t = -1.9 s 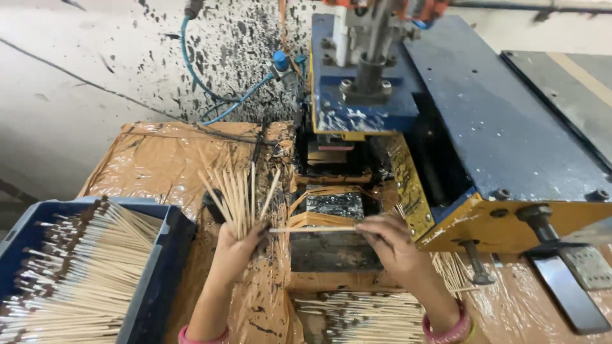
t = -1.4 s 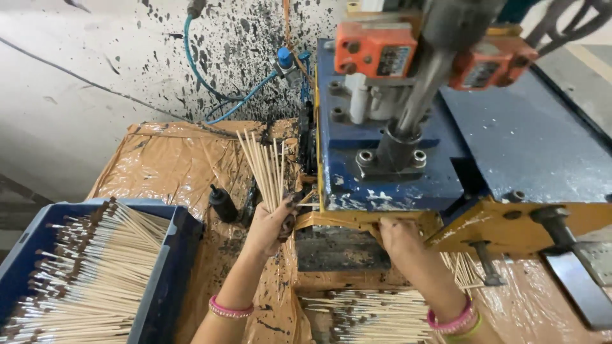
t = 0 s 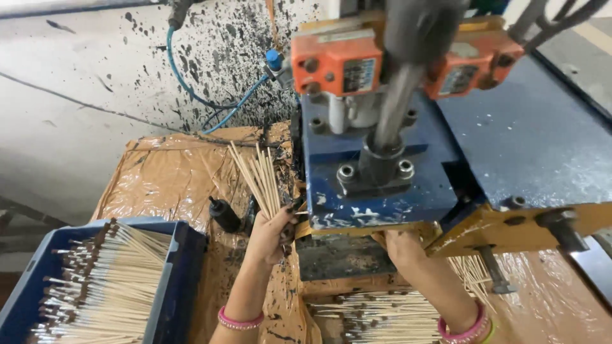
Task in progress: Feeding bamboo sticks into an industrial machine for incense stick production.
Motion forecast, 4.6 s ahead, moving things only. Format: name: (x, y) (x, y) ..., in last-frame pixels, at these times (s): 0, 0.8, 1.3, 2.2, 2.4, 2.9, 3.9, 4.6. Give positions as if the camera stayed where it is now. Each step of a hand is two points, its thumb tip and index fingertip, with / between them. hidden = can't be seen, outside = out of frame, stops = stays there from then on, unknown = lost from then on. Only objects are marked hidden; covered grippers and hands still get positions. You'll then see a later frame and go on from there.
bundle of thin wooden sticks: (260, 182) (292, 310) (255, 182) (207, 290) (311, 295) (253, 186) (299, 307) (258, 182)
thin wooden stick: hidden (326, 285) (327, 211) hidden hidden hidden hidden hidden
thin wooden stick: hidden hidden hidden hidden (353, 283) (321, 213) hidden hidden
thin wooden stick: hidden hidden hidden hidden hidden hidden (325, 283) (304, 211)
left hand: (289, 206)/(290, 217) (288, 307)/(289, 302) (280, 211)/(283, 212) (243, 284)/(244, 281) (296, 305)/(292, 306) (277, 210)/(276, 219) (290, 299)/(286, 302) (286, 207)/(288, 218)
right hand: (392, 227)/(382, 217) (396, 290)/(395, 266) (379, 222)/(361, 205) (446, 264)/(451, 254) (385, 277)/(383, 256) (372, 221)/(357, 205) (394, 276)/(403, 255) (389, 231)/(385, 226)

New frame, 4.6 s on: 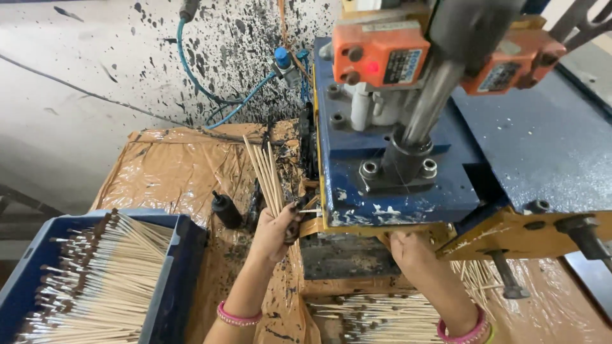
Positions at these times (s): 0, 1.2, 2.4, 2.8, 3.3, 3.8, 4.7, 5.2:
bundle of thin wooden sticks: (267, 180) (261, 203) (300, 296) (281, 262) (269, 300) (294, 281) (280, 173) (189, 277)
thin wooden stick: hidden hidden hidden (338, 258) (343, 270) (347, 281) hidden hidden
left hand: (294, 206)/(295, 217) (284, 228)/(289, 239) (299, 293)/(298, 292) (289, 275)/(290, 280) (269, 313)/(274, 308) (294, 296)/(295, 300) (296, 203)/(298, 215) (247, 282)/(253, 276)
right hand: (396, 235)/(392, 229) (387, 241)/(378, 230) (403, 282)/(404, 261) (384, 257)/(379, 246) (303, 304)/(294, 276) (369, 280)/(366, 269) (405, 229)/(395, 212) (468, 266)/(474, 252)

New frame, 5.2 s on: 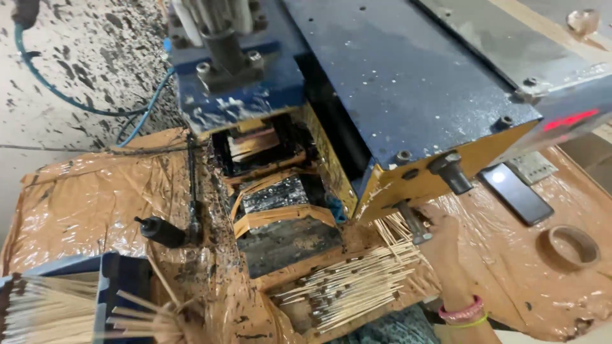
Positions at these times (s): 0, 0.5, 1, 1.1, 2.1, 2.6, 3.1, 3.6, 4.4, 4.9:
bundle of thin wooden sticks: (148, 313) (205, 229) (197, 194) (193, 198) (198, 212) (190, 198) (153, 307) (182, 211) (221, 247) (283, 283)
thin wooden stick: hidden hidden hidden hidden hidden hidden hidden (256, 223) (314, 208) hidden
left hand: (215, 297)/(221, 289) (226, 249)/(238, 255) (230, 216)/(235, 226) (227, 218)/(236, 227) (227, 236)/(236, 247) (221, 217)/(229, 230) (188, 302)/(194, 294) (214, 236)/(224, 246) (226, 264)/(228, 248) (266, 300)/(267, 292)
right hand: (410, 220)/(413, 205) (330, 225)/(318, 218) (346, 217)/(345, 215) (347, 217)/(345, 214) (326, 223)/(311, 212) (329, 201)/(331, 201) (418, 226)/(418, 212) (312, 221)/(299, 212) (383, 216)/(375, 203) (330, 261)/(319, 247)

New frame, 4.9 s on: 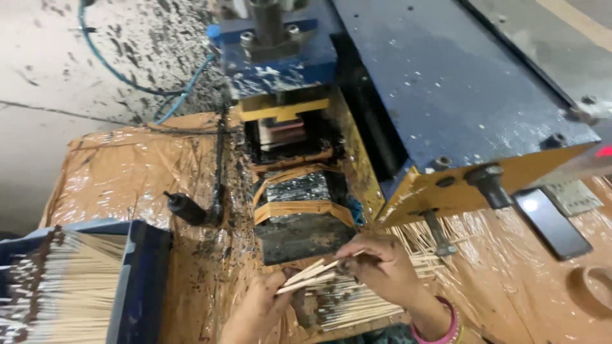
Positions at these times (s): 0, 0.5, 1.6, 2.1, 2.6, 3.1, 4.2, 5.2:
bundle of thin wooden sticks: (304, 277) (233, 172) (288, 245) (238, 178) (195, 220) (298, 242) (179, 246) (238, 173)
thin wooden stick: (327, 266) (282, 198) hidden hidden hidden hidden hidden hidden
thin wooden stick: hidden hidden (329, 250) (283, 204) hidden hidden hidden hidden
left hand: (286, 291)/(288, 283) (262, 195)/(266, 204) (281, 264)/(276, 273) (263, 201)/(264, 209) (211, 251)/(211, 242) (288, 261)/(285, 266) (193, 261)/(204, 254) (261, 196)/(262, 208)
right hand: (356, 264)/(347, 248) (363, 209)/(355, 201) (368, 250)/(361, 237) (364, 208)/(357, 203) (430, 227)/(430, 221) (368, 251)/(363, 240) (441, 236)/(442, 225) (363, 209)/(358, 204)

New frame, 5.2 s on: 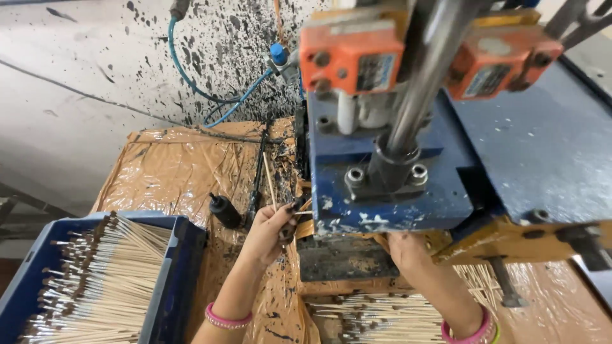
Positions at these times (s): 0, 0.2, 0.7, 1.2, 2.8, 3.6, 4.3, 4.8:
bundle of thin wooden sticks: (270, 182) (273, 179) (266, 259) (326, 215) hidden hidden hidden hidden
thick bundle of wooden sticks: hidden hidden hidden hidden hidden (264, 286) (228, 196) (251, 173)
thin wooden stick: hidden hidden hidden hidden hidden hidden (319, 223) (308, 207)
left hand: (289, 206)/(290, 219) (292, 203)/(292, 215) (251, 270)/(261, 268) (281, 214)/(285, 229) (5, 284)/outside (272, 308)/(261, 293) (273, 227)/(271, 222) (283, 211)/(285, 205)
right hand: (391, 230)/(386, 225) (394, 226)/(392, 216) (480, 279)/(476, 265) (378, 228)/(362, 217) unknown

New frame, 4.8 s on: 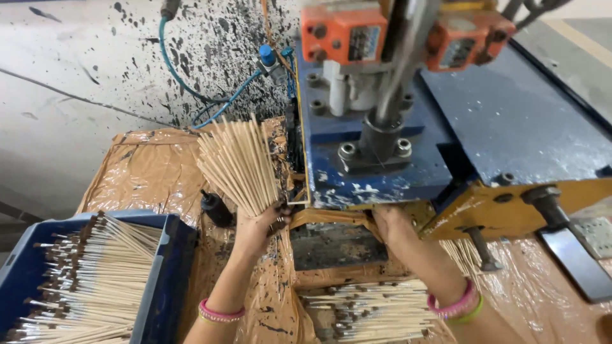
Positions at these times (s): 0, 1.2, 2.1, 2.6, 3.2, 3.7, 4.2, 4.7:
thick bundle of wooden sticks: (243, 170) (236, 166) (269, 277) (225, 179) (226, 191) (279, 264) (228, 174) (236, 176)
thin wooden stick: hidden hidden hidden hidden hidden (334, 260) (310, 204) hidden
left hand: (276, 207)/(277, 201) (268, 205)/(272, 195) (276, 289)/(280, 278) (265, 210)/(267, 205) (258, 223)/(257, 212) (273, 280)/(284, 268) (264, 213)/(268, 205) (270, 217)/(273, 206)
right hand: (379, 223)/(373, 213) (374, 209)/(362, 193) (418, 259)/(414, 233) (363, 217)/(353, 206) (395, 227)/(388, 212) (400, 265)/(399, 252) (359, 213)/(346, 199) (390, 225)/(382, 214)

